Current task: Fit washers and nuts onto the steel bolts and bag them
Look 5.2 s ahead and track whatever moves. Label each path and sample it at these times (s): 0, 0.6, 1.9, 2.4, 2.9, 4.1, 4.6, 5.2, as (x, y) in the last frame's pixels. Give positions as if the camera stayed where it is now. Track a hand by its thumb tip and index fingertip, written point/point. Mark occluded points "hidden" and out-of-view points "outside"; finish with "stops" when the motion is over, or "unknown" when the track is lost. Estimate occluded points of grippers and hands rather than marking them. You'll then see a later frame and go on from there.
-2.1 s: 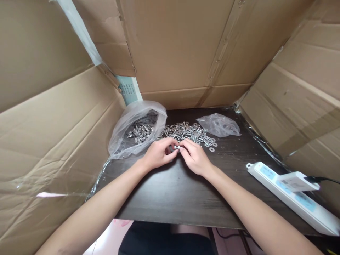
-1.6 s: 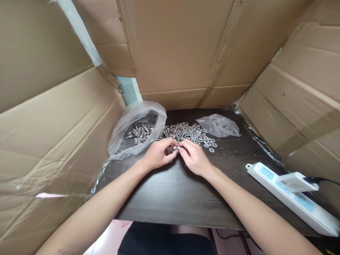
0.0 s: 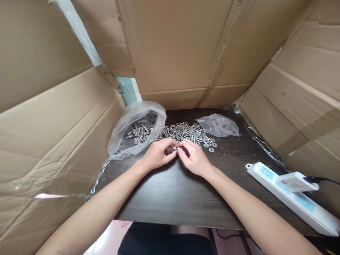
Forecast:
left hand: (176, 151)/(177, 148) (177, 151)/(178, 147) (176, 150)/(179, 147) (175, 150)/(178, 147) (178, 151)/(178, 148) (173, 151)/(170, 154) (174, 150)/(172, 152) (174, 152)/(173, 153)
right hand: (179, 149)/(177, 150) (180, 148)/(177, 150) (180, 148)/(178, 151) (180, 148)/(179, 151) (180, 148)/(180, 151) (175, 151)/(177, 155) (176, 152)/(177, 155) (178, 149)/(183, 157)

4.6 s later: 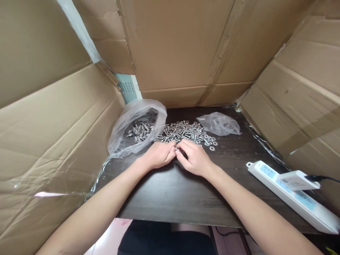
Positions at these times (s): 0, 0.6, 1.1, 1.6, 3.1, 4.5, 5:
left hand: (175, 149)/(173, 151) (174, 151)/(174, 152) (178, 151)/(181, 145) (176, 148)/(177, 145) stops
right hand: (177, 150)/(178, 154) (178, 148)/(183, 156) (181, 146)/(185, 154) (180, 147)/(179, 148) stops

